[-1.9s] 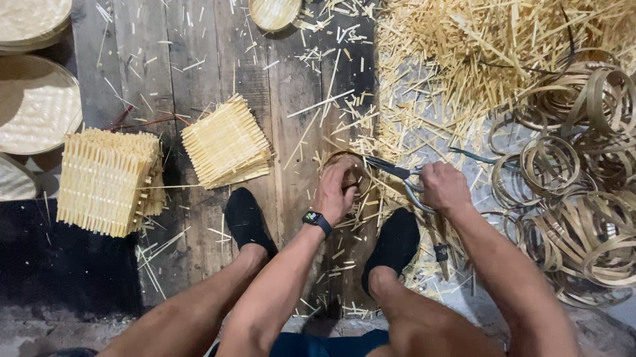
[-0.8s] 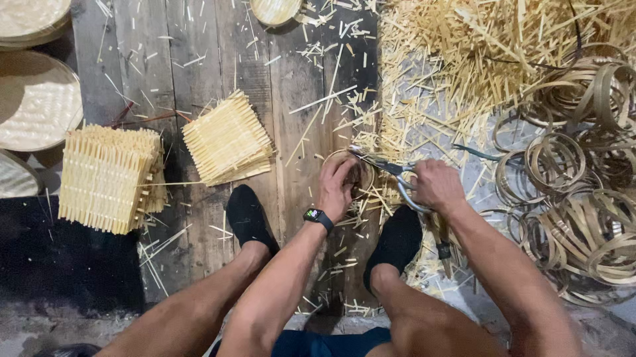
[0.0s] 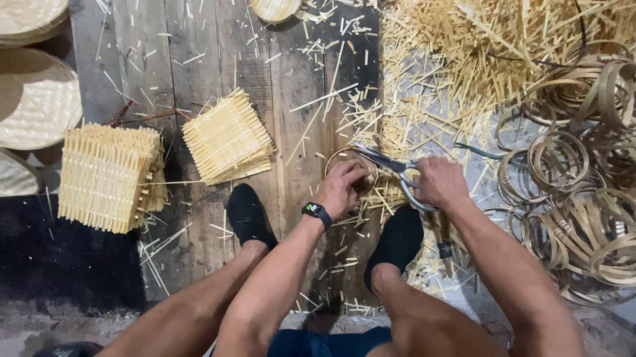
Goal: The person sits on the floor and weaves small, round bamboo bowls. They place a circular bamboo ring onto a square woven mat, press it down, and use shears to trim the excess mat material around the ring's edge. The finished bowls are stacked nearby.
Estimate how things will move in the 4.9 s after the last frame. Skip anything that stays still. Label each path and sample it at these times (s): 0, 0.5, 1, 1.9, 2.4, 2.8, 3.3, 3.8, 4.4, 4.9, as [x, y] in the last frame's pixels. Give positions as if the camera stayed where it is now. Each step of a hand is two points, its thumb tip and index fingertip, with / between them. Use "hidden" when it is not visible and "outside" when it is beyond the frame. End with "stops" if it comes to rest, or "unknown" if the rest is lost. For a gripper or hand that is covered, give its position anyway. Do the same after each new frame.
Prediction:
large metal shears: [401, 170] [453, 160] stops
small round bamboo bowl: [351, 172] [356, 178] [356, 182] [367, 179] [283, 67] hidden hidden hidden hidden hidden
round wooden mold with block handle: [359, 178] [358, 183] [356, 178] [371, 190] [377, 190] [357, 188] [348, 178] [346, 177] hidden hidden
square woven bamboo mat: [227, 134] [227, 134] [227, 134] [227, 134] [227, 134] [227, 134] [230, 133] [221, 117] [344, 177] [344, 172]
left hand: [349, 191]/[367, 170] [345, 160]/[344, 158] [336, 164]/[339, 164] [355, 175]/[358, 171] [279, 112]/[294, 112] [342, 173]/[345, 174] [244, 157]/[235, 147] [228, 134]/[229, 129] [321, 178]/[308, 165] [322, 178]/[313, 167]
right hand: [413, 181]/[425, 168] [401, 181]/[413, 164] [379, 181]/[377, 186] [366, 197]/[374, 194] [390, 190]/[391, 202] [382, 181]/[370, 184] [368, 184]/[365, 192] [374, 182]/[370, 187] [372, 179]/[376, 179] [383, 174]/[391, 167]

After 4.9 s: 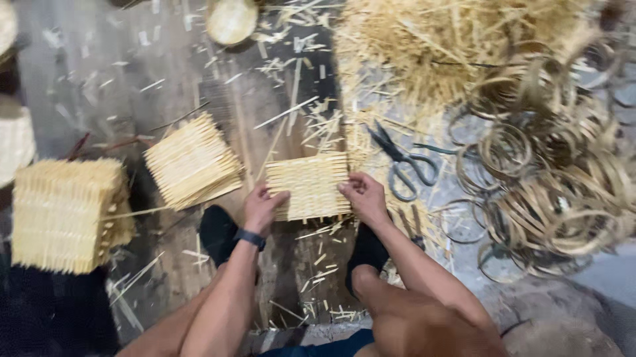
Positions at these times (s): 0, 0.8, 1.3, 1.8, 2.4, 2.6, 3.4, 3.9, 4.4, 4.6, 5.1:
square woven bamboo mat: [308, 186] [316, 197] [320, 190] stops
thin bamboo ring: hidden [480, 172] [392, 253] [357, 287] [320, 222] [296, 213] [321, 212] [321, 198] [326, 182] stops
left hand: [287, 194]/[279, 185] [344, 182]/[335, 166] [380, 219]/[390, 210] [309, 171]/[325, 218] [285, 158]/[315, 183] [258, 153]/[270, 161] [286, 158]/[293, 179] [279, 155]/[289, 173] [302, 173]/[299, 167] [303, 176]/[299, 167] [302, 179]/[298, 173]
right hand: [345, 185]/[352, 178] [431, 175]/[436, 168] [404, 241]/[403, 222] [336, 243]/[331, 231] [312, 204]/[321, 207] [308, 239]/[315, 216] [340, 159]/[346, 183] [335, 165]/[335, 175] [350, 171]/[353, 163] [354, 172]/[357, 163] [349, 172]/[353, 164]

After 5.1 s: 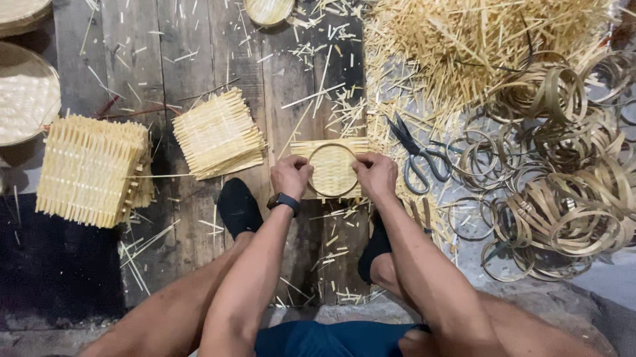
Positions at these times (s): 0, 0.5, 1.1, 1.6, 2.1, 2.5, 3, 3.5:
square woven bamboo mat: [331, 168] [331, 168] [331, 168] [331, 168] [350, 172] [340, 164] [349, 161] [348, 162]
thin bamboo ring: [332, 170] [334, 169] [335, 172] [338, 176] [347, 175] [337, 170] [344, 166] [344, 166]
left hand: [309, 168]/[305, 162] [311, 164]/[306, 158] [314, 165]/[308, 165] [315, 172]/[309, 167] [345, 148]/[343, 148] [336, 143]/[333, 144] [338, 140]/[334, 141] [340, 135]/[336, 139]
right hand: [355, 163]/[359, 157] [357, 160]/[361, 156] [358, 164]/[363, 159] [360, 168]/[365, 162] [339, 195]/[339, 207] [356, 153]/[363, 157] [359, 148]/[368, 143] [357, 142]/[361, 148]

